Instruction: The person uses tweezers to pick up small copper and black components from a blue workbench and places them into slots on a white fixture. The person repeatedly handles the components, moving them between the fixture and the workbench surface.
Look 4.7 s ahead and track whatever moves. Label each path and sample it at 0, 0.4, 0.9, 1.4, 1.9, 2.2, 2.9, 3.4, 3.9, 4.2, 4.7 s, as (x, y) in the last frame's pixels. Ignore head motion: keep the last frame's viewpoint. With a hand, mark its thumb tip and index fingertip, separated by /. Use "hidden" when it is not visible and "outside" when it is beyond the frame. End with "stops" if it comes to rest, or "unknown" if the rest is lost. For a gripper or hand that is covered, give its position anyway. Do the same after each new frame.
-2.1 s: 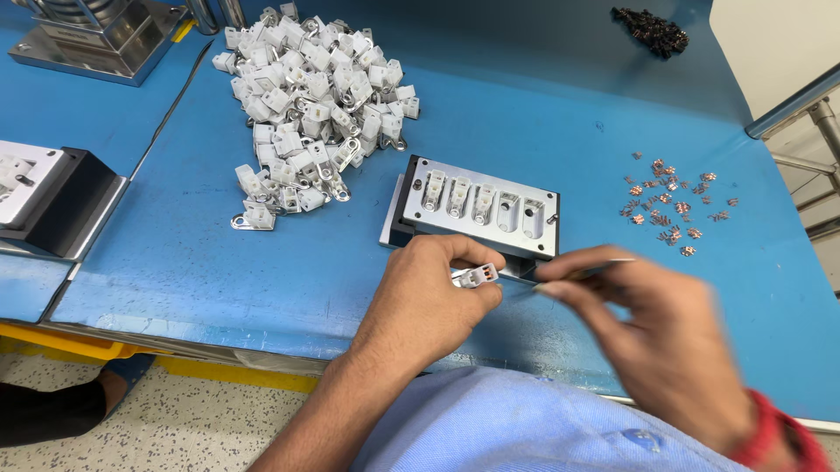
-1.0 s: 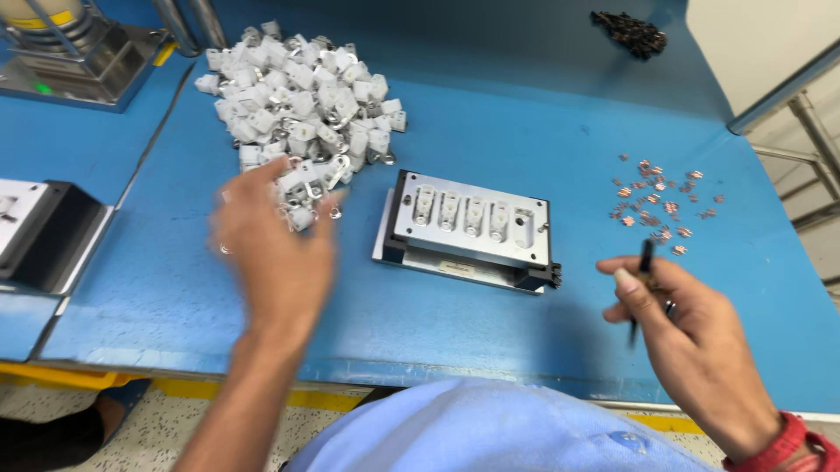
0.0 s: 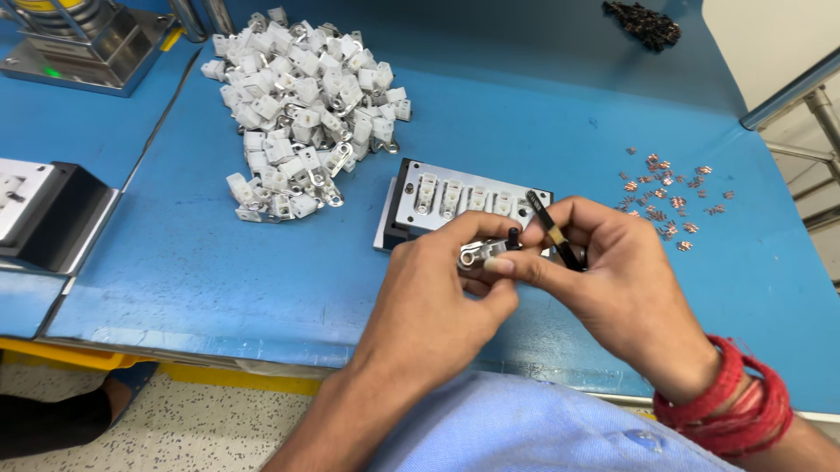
black tweezers: (556, 236) (578, 248) (555, 269) (580, 277) (610, 267) (572, 269) (568, 257) (587, 232) (587, 299) (586, 297) (584, 293)
five-slot metal fixture: (467, 210) (467, 210) (467, 210) (467, 210) (467, 210) (467, 210) (467, 210) (472, 218) (474, 225) stops
white plastic housing with metal tab: (483, 252) (479, 265) (490, 275) (481, 277) (472, 277) (454, 281) (525, 273) (526, 221) stops
small black insert: (513, 239) (534, 253) (508, 282) hidden hidden hidden hidden hidden hidden hidden hidden
left hand: (505, 282)/(510, 234) (483, 281)/(496, 238) (481, 289)/(504, 251) (498, 292)/(493, 261) (490, 292)/(491, 261) (478, 299)/(483, 260) (550, 323)/(523, 226) (430, 269)/(398, 225) (419, 252)/(393, 237) (420, 253)/(394, 238) (414, 248)/(384, 244)
right hand: (507, 263)/(524, 251) (535, 270)/(540, 262) (518, 298)/(521, 295) (553, 255)/(532, 263) (574, 285)/(569, 258) (536, 285)/(529, 257) (522, 291)/(536, 269) (552, 245)/(571, 219) (567, 302)/(578, 291) stops

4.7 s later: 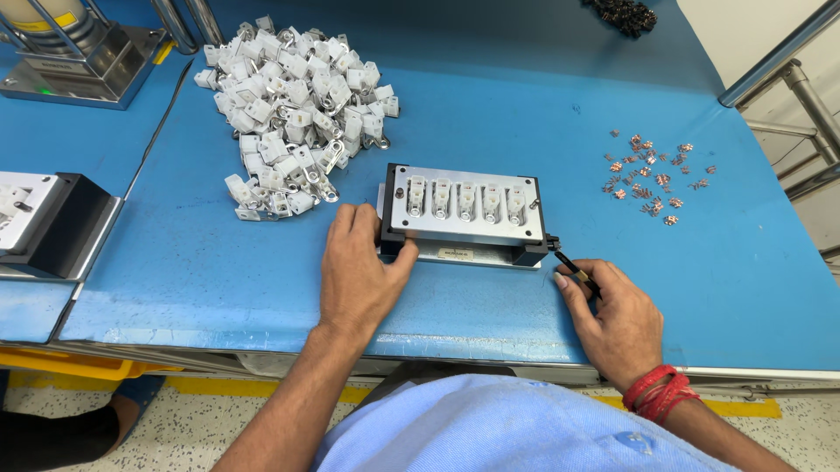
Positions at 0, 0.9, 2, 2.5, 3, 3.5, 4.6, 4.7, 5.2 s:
black tweezers: (579, 274) (580, 273) (569, 291) (589, 297) hidden hidden (667, 318) stops
left hand: (410, 240)/(381, 238) (404, 266)/(392, 270) (387, 282)/(357, 320) (393, 288)/(364, 327) (390, 285)/(363, 323) (393, 284)/(363, 319) (389, 271)/(369, 308) (387, 274)/(367, 308) (379, 278)/(362, 311)
right hand: (561, 280)/(569, 274) (562, 279)/(571, 273) (555, 296)/(564, 291) (584, 293)/(582, 296) outside outside (661, 328)/(679, 318) (660, 330)/(675, 320) (653, 323)/(676, 324)

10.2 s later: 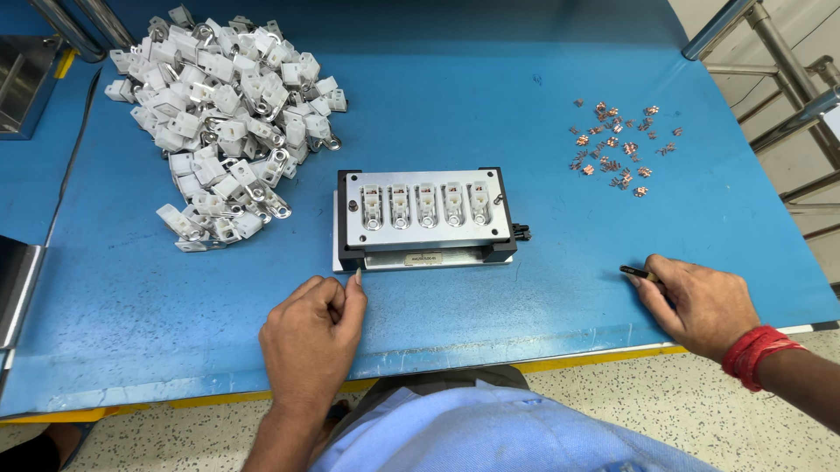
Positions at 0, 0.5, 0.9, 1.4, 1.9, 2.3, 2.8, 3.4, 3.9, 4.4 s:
black tweezers: (640, 274) (644, 271) (644, 270) (643, 268) (644, 265) (644, 263) (645, 266) (583, 222) (411, 206) (338, 364)
left hand: (355, 281)/(342, 322) (357, 279)/(343, 319) (361, 278)/(346, 321) (364, 275)/(351, 319) (364, 275)/(348, 314) (363, 274)/(351, 315) (358, 274)/(340, 312) (361, 278)/(343, 314) (362, 284)/(342, 319) (372, 301)/(348, 323)
right hand: (636, 282)/(653, 288) (641, 279)/(658, 287) (639, 279)/(658, 286) (640, 277)/(658, 284) (637, 274)/(659, 281) (638, 272)/(661, 281) (643, 276)/(662, 282) (613, 240)/(663, 219) (451, 230)/(486, 175) (365, 332)/(368, 293)

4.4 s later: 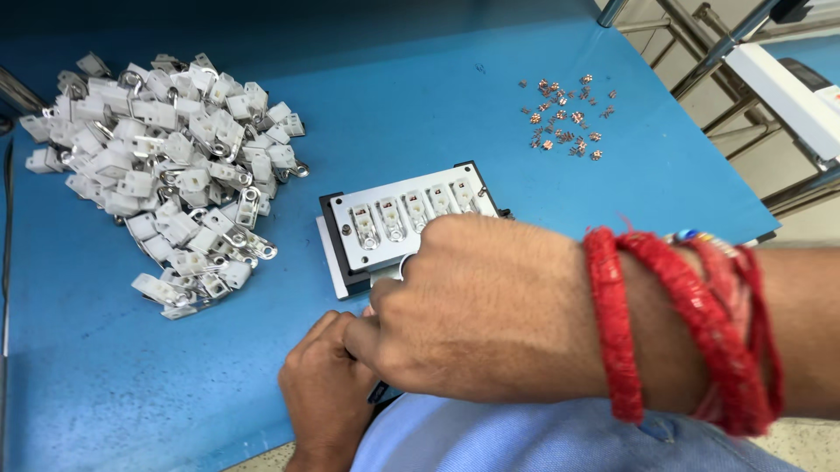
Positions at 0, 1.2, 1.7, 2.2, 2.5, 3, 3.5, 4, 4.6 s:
black tweezers: (382, 389) (628, 183) (606, 83) (574, 184) (614, 181) (625, 272) (572, 208) (562, 222) (554, 262)
left hand: (378, 318)/(359, 346) (346, 332)/(364, 374) (477, 364)/(500, 408) (478, 326)/(487, 378) (467, 295)/(452, 340) (485, 287)/(456, 325) (453, 271)/(444, 309) (502, 268)/(491, 300) (535, 276)/(525, 279)
right hand: (399, 350)/(391, 312) (652, 195)/(631, 179) (601, 85)/(600, 75) (600, 200)/(589, 178) (631, 198)/(622, 181) (603, 293)/(613, 281) (558, 238)/(556, 216) (549, 242)/(538, 232) (539, 287)/(539, 278)

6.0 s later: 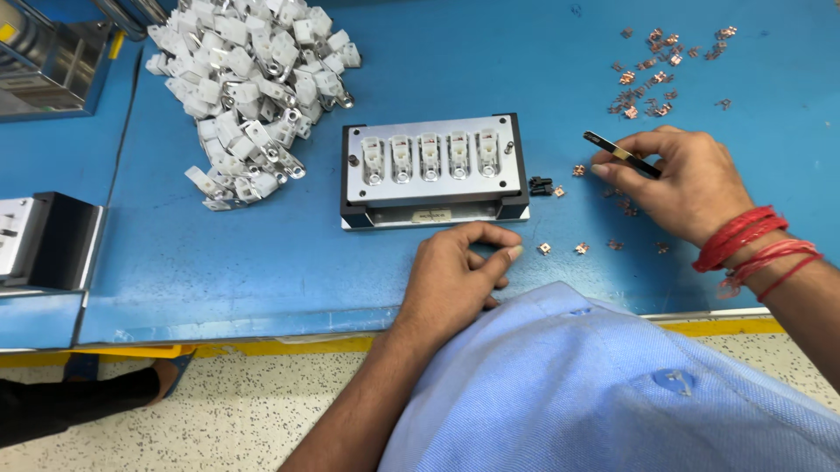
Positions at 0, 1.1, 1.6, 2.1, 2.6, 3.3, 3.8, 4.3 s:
black tweezers: (622, 155) (598, 151) (668, 173) (674, 193) (670, 194) (595, 136) (604, 175) (584, 178)
left hand: (517, 255)/(515, 243) (514, 255)/(515, 245) (512, 250)/(512, 241) (512, 258)/(511, 249) (515, 258)/(513, 248) (516, 255)/(517, 247) (473, 202)/(470, 210) (456, 162)/(458, 163)
right hand: (603, 174)/(604, 162) (580, 170)/(593, 163) (641, 183)/(643, 174) (633, 215)/(657, 200) (631, 221)/(648, 209) (572, 165)/(586, 152) (572, 209)/(585, 188) (561, 204)/(576, 176)

